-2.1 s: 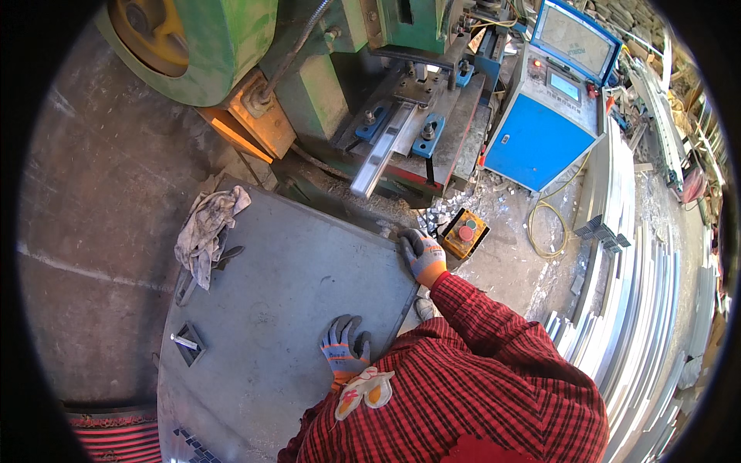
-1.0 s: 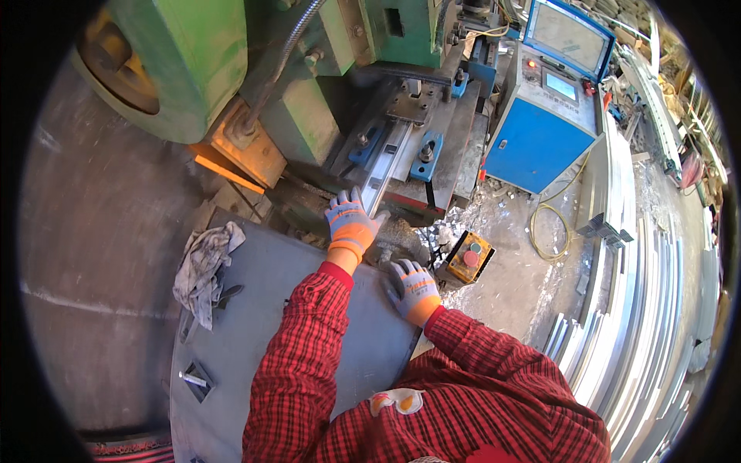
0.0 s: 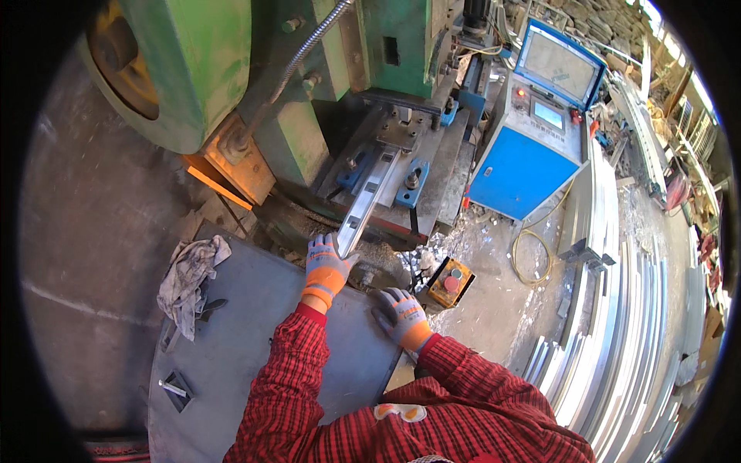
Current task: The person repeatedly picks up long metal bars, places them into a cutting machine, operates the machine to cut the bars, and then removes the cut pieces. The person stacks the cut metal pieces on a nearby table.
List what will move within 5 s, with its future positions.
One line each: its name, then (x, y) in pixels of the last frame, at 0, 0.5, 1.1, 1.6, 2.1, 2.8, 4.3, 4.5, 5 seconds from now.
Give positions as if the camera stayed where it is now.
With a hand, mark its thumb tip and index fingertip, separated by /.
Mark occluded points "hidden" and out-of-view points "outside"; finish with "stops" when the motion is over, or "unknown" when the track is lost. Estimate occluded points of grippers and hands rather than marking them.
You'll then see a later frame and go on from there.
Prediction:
metal bar with square holes: (370, 194) (369, 193) (300, 320) (280, 378) (266, 452) outside stops
plain square metal bar: hidden hidden hidden hidden outside outside outside (145, 447) (288, 374)
left hand: (361, 256)/(330, 234) (363, 260)/(334, 238) (288, 412)/(260, 396) (288, 414)/(260, 400) (285, 461)/(260, 453) outside outside outside (278, 455)/(256, 445)
right hand: (376, 312)/(378, 290) (343, 214)/(349, 208) (271, 395)/(264, 380) (315, 354)/(293, 325) (288, 399)/(263, 394) (303, 394)/(294, 390) (306, 393)/(294, 391) (308, 398)/(294, 395) (325, 405)/(312, 403)

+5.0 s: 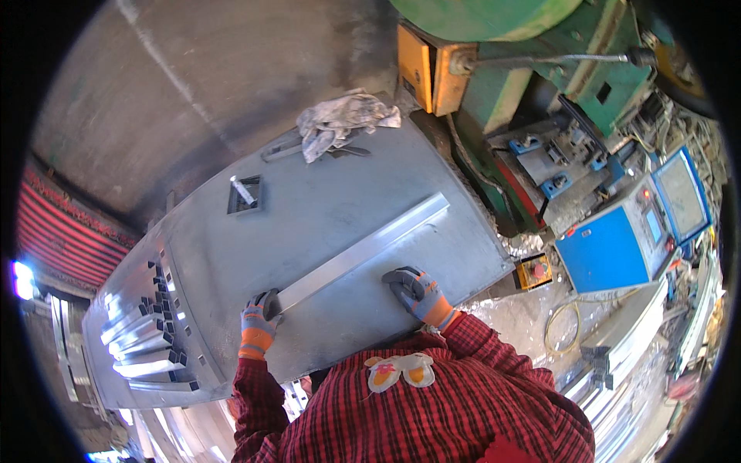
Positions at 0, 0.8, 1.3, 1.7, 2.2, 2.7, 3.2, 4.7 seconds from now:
plain square metal bar: (361, 251) (494, 191) (503, 180) (503, 176) (501, 173) (504, 180) (508, 183) (529, 168)
left hand: (278, 317)/(266, 294) (403, 258)/(391, 232) (426, 229)/(417, 206) (422, 223)/(414, 199) (423, 217)/(418, 190) (426, 228)/(423, 204) (435, 235)/(429, 210) (491, 193)/(486, 171)
right hand: (394, 289)/(386, 279) (464, 216)/(475, 197) (485, 196)/(492, 184) (484, 193)/(490, 182) (482, 201)/(492, 185) (483, 190)/(499, 186) (490, 184)/(512, 186) (474, 250)/(489, 233)

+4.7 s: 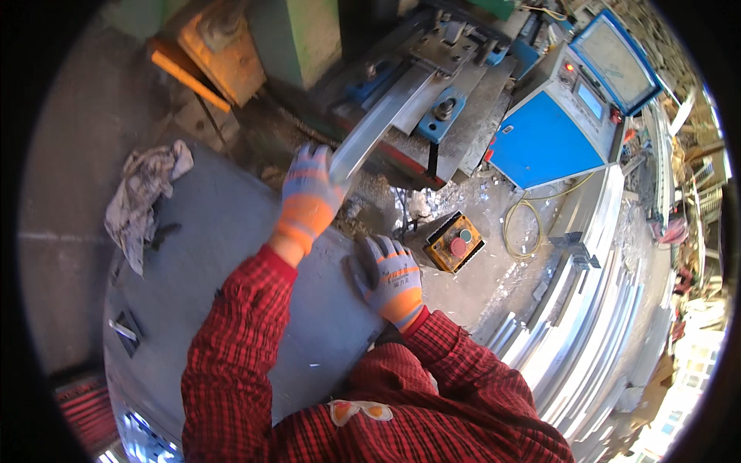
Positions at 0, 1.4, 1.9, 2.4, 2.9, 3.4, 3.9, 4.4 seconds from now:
plain square metal bar: (383, 116) (402, 93) (395, 99) (391, 92) (388, 100) (388, 100) (388, 100) hidden
left hand: (344, 178)/(323, 151) (369, 97)/(347, 87) (336, 164)/(312, 135) (313, 161)/(288, 140) (325, 224)/(306, 186) (324, 359)/(323, 341) (344, 356)/(344, 336) (351, 353)/(352, 332)
right hand: (354, 271)/(365, 235) (360, 285)/(366, 237) (335, 267)/(342, 244) (322, 280)/(323, 249) (380, 251)/(387, 214) (452, 226)/(455, 214) (455, 222)/(461, 211) (381, 238)/(382, 228)

